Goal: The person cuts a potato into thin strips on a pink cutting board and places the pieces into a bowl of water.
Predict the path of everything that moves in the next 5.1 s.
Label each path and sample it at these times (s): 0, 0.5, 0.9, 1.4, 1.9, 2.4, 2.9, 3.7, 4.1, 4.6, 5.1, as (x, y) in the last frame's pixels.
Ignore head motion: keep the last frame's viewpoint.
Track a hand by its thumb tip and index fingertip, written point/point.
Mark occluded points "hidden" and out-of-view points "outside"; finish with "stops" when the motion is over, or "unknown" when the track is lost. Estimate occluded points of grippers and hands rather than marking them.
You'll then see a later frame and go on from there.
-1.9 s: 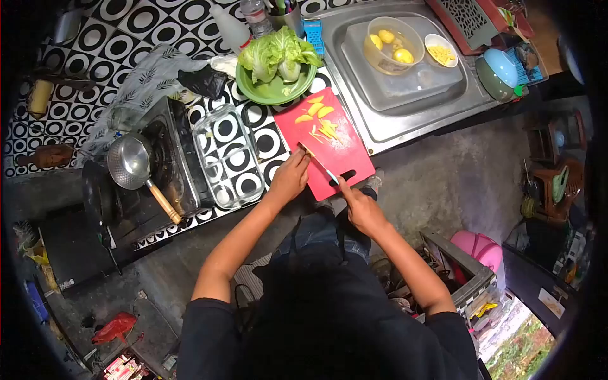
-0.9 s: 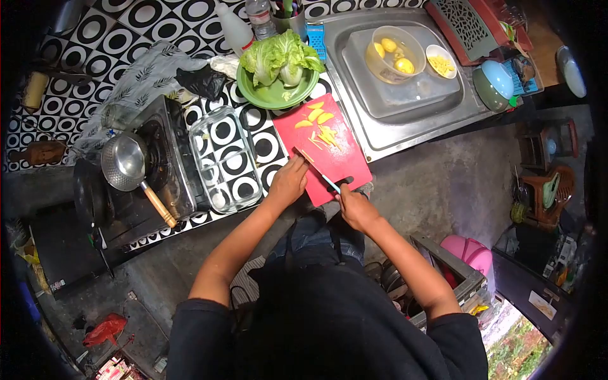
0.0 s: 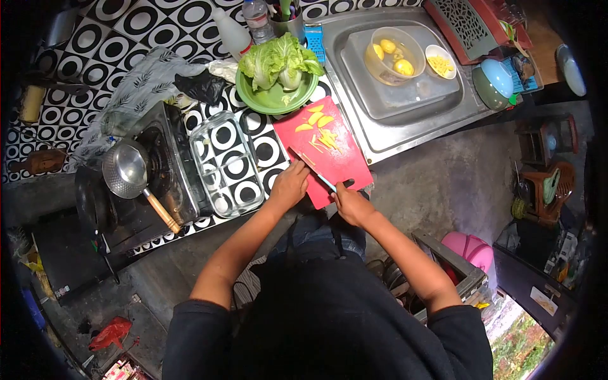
kitchen knife with light blue handle: (315, 172) (314, 170) (314, 169) (307, 161) (300, 152) (314, 156) (307, 152) (318, 162) (309, 170) stops
right hand: (333, 195)/(341, 193) (331, 191)/(338, 190) (329, 191)/(337, 191) (322, 184)/(329, 183) (313, 173)/(319, 170) (330, 176)/(339, 173) (321, 177)/(330, 174) (331, 182)/(329, 176) (329, 195)/(330, 180) (327, 202)/(325, 184) (325, 202)/(324, 184)

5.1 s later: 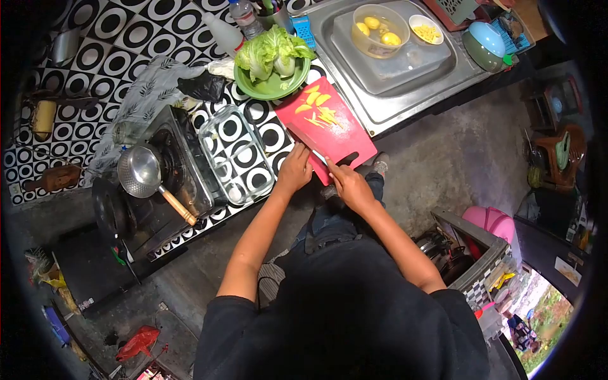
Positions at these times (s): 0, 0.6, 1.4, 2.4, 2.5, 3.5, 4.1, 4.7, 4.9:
left hand: (307, 160)/(310, 145) (307, 161)/(309, 148) (307, 162)/(309, 148) (306, 162)/(309, 143) (306, 162)/(309, 144) (306, 163)/(309, 145) (306, 164)/(309, 145) (305, 144)/(302, 139) (304, 142)/(303, 139)
right hand: (332, 176)/(328, 158) (334, 177)/(330, 158) (336, 175)/(331, 156) (334, 167)/(341, 167) stops

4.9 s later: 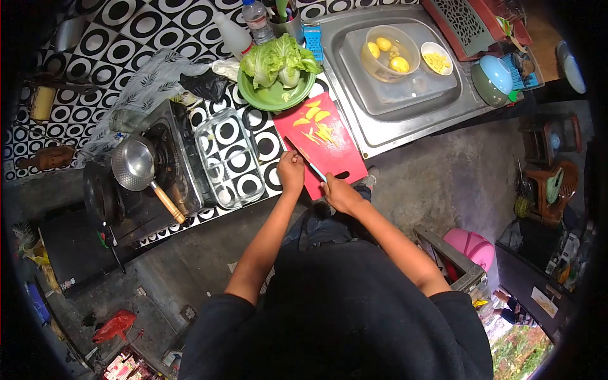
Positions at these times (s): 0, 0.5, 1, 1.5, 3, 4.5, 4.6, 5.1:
kitchen knife with light blue handle: (309, 162) (309, 161) (298, 151) (294, 148) (317, 161) (317, 169) (316, 170) (315, 176)
left hand: (298, 156)/(297, 153) (298, 155)/(298, 152) (295, 156)/(297, 153) (298, 155)/(298, 155) (300, 154)/(296, 153) (302, 174)/(302, 158) (302, 174)/(301, 158) (297, 162)/(295, 157)
right hand: (321, 184)/(329, 184) (322, 182)/(329, 182) (308, 170)/(316, 169) (304, 166)/(312, 165) (333, 186)/(339, 182) (333, 198)/(331, 180) (332, 199)/(330, 181) (330, 205)/(329, 187)

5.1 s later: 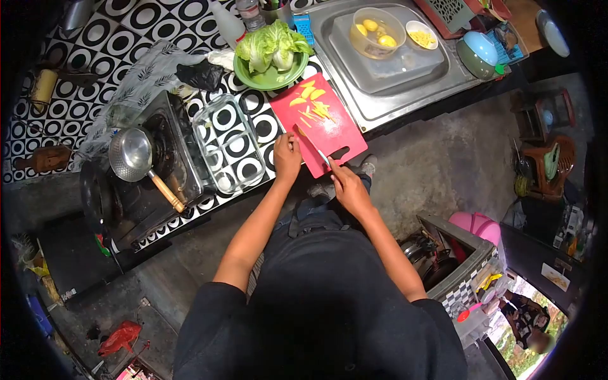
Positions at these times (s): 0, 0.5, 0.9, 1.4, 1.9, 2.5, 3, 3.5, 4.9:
kitchen knife with light blue handle: (315, 148) (315, 148) (314, 148) (316, 148) (314, 151) (313, 151) (309, 148) (309, 146) (291, 120)
right hand: (334, 178)/(331, 158) (334, 177)/(331, 158) (333, 178)/(329, 160) (334, 180)/(330, 160) (327, 180)/(329, 166) (323, 177)/(329, 177) (319, 173)/(327, 173) (320, 171)/(327, 171) (301, 138)/(308, 135)

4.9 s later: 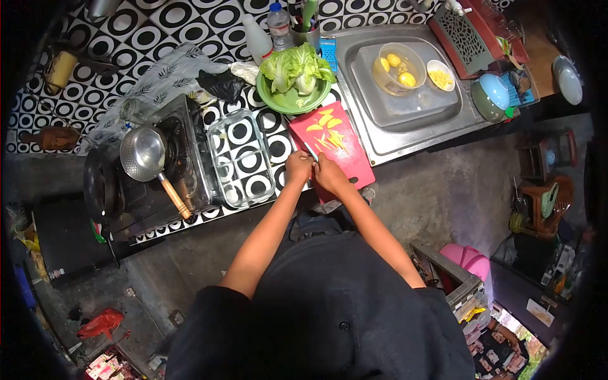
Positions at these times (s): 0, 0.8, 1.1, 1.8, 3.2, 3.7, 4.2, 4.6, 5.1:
kitchen knife with light blue handle: (306, 145) (324, 167) (327, 172) (326, 173) (368, 129) (365, 136) (342, 155) (351, 148) (354, 137)
yellow potato slice: (314, 127) (314, 127) (314, 127) (314, 127) (318, 124) (303, 135) (292, 168) (301, 160) (307, 151)
left hand: (309, 159)/(310, 159) (312, 155)/(312, 155) (311, 156)/(312, 157) (297, 168)/(299, 165) (317, 130)/(315, 121) (306, 134)/(301, 133) (294, 164)/(287, 164) (303, 157)/(298, 156) (308, 149)/(305, 143)
right hand: (314, 164)/(320, 162) (335, 190)/(337, 186) (337, 197)/(340, 194) (340, 197)/(342, 194) (389, 134)/(383, 130) (386, 139)/(380, 136) (367, 163)/(357, 158) (376, 158)/(365, 151) (376, 152)/(368, 144)

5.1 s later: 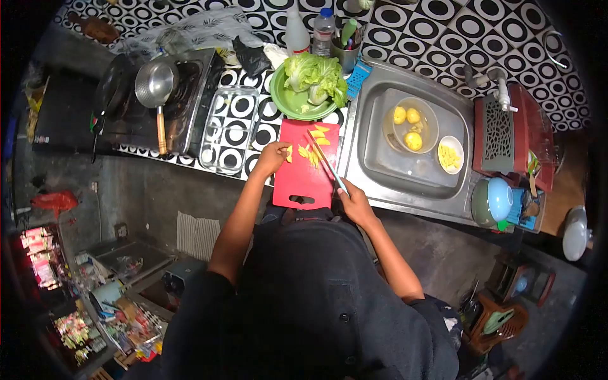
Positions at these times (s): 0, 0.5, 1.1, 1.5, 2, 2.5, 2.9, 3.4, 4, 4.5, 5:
kitchen knife with light blue handle: (329, 164) (306, 161) (296, 155) (301, 163) (297, 166) (297, 167) (297, 166) (296, 164) stops
right hand: (339, 189)/(338, 178) (310, 188)/(313, 176) (307, 183)/(310, 170) (314, 186)/(315, 176) (310, 189)/(311, 176) (310, 189)/(310, 176) (312, 190)/(310, 173) (319, 194)/(308, 172) (319, 196)/(308, 171) (313, 197)/(308, 171) (308, 185)/(305, 168)

